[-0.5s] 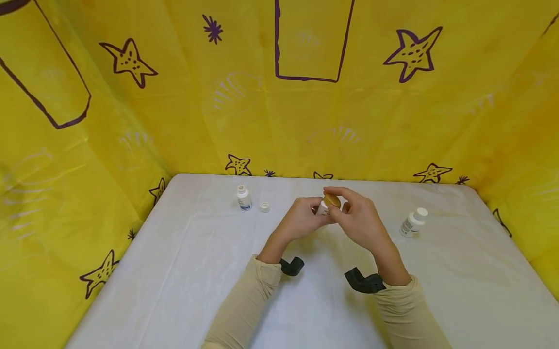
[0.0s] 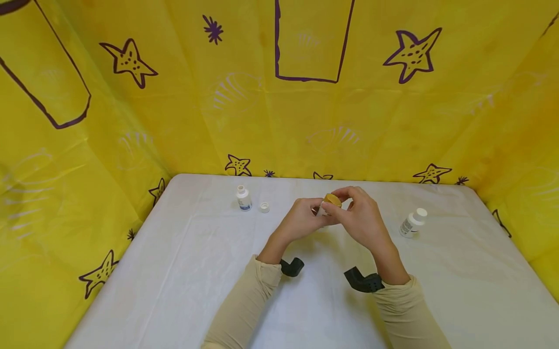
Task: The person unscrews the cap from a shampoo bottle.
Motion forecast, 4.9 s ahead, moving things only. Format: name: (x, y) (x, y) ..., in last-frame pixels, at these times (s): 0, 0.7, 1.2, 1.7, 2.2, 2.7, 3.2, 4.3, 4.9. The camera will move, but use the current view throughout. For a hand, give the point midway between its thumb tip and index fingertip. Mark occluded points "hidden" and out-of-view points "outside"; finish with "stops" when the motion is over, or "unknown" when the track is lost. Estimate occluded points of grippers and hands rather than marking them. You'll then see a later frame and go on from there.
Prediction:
cream shampoo bottle with purple label: (322, 210) (322, 209) (323, 213) (324, 209) (323, 212) (325, 210) (322, 214) (317, 196) (300, 176)
golden oval cap: (333, 200) (332, 200) (337, 203) (331, 200) (335, 202) (333, 203) (339, 204) (342, 184) (325, 182)
left hand: (334, 220) (333, 219) (338, 221) (335, 218) (336, 221) (334, 222) (338, 224) (325, 202) (303, 176)
right hand: (326, 201) (325, 200) (330, 203) (327, 197) (326, 204) (324, 203) (331, 205) (336, 186) (320, 182)

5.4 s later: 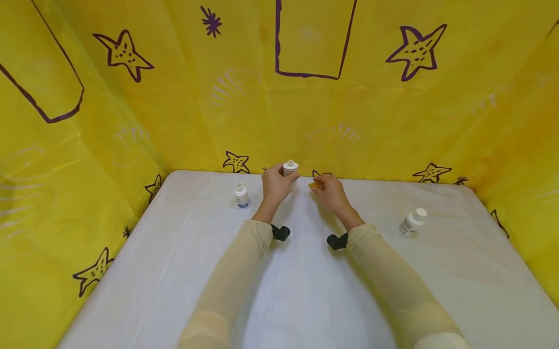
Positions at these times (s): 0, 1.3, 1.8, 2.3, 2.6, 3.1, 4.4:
left hand: (293, 170) (289, 169) (295, 162) (345, 178) (373, 187) (408, 204) (422, 224)
right hand: (311, 184) (308, 193) (332, 178) (374, 180) (401, 188) (427, 197) (417, 212)

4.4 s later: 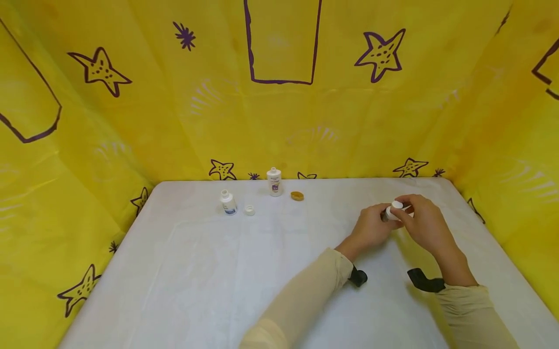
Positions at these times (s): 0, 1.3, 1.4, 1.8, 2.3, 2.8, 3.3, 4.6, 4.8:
small white bottle with dark label: (390, 214) (300, 205) (297, 206) (296, 205) (295, 206) (292, 209) (294, 203) (296, 205) (298, 207)
white round screw cap: (397, 206) (314, 191) (312, 191) (311, 195) (309, 197) (305, 200) (307, 194) (310, 193) (314, 196)
left hand: (401, 218) (321, 205) (319, 206) (316, 210) (311, 212) (307, 217) (311, 211) (315, 211) (318, 213)
right hand: (394, 207) (309, 192) (307, 193) (303, 197) (299, 201) (296, 204) (304, 197) (309, 194) (311, 199)

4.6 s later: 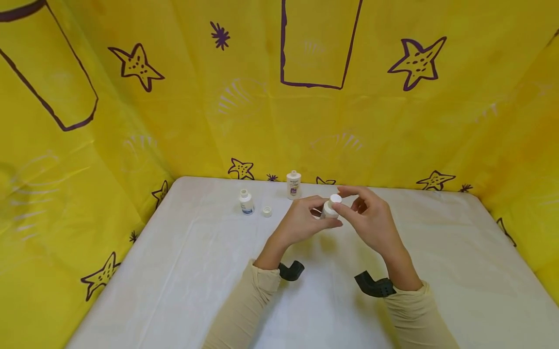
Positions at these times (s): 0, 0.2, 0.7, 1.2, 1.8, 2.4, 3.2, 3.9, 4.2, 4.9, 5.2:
white round screw cap: (335, 199) (339, 202) (337, 202) (336, 201) (340, 204) (338, 203) (338, 203) (342, 203) (338, 202) (343, 205) (349, 202)
right hand: (334, 200) (335, 205) (332, 204) (334, 200) (333, 207) (332, 201) (333, 205) (337, 207) (334, 204) (336, 212) (342, 206)

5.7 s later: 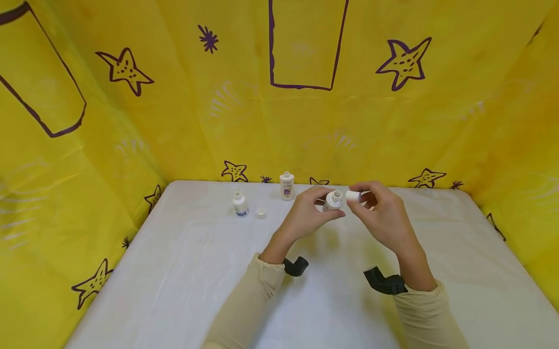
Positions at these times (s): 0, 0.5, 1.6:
small white bottle with dark label: (332, 202) (343, 182) (348, 197)
white round screw cap: (353, 196) (370, 192) (371, 206)
left hand: (341, 206) (348, 183) (350, 197)
right hand: (349, 197) (367, 189) (368, 208)

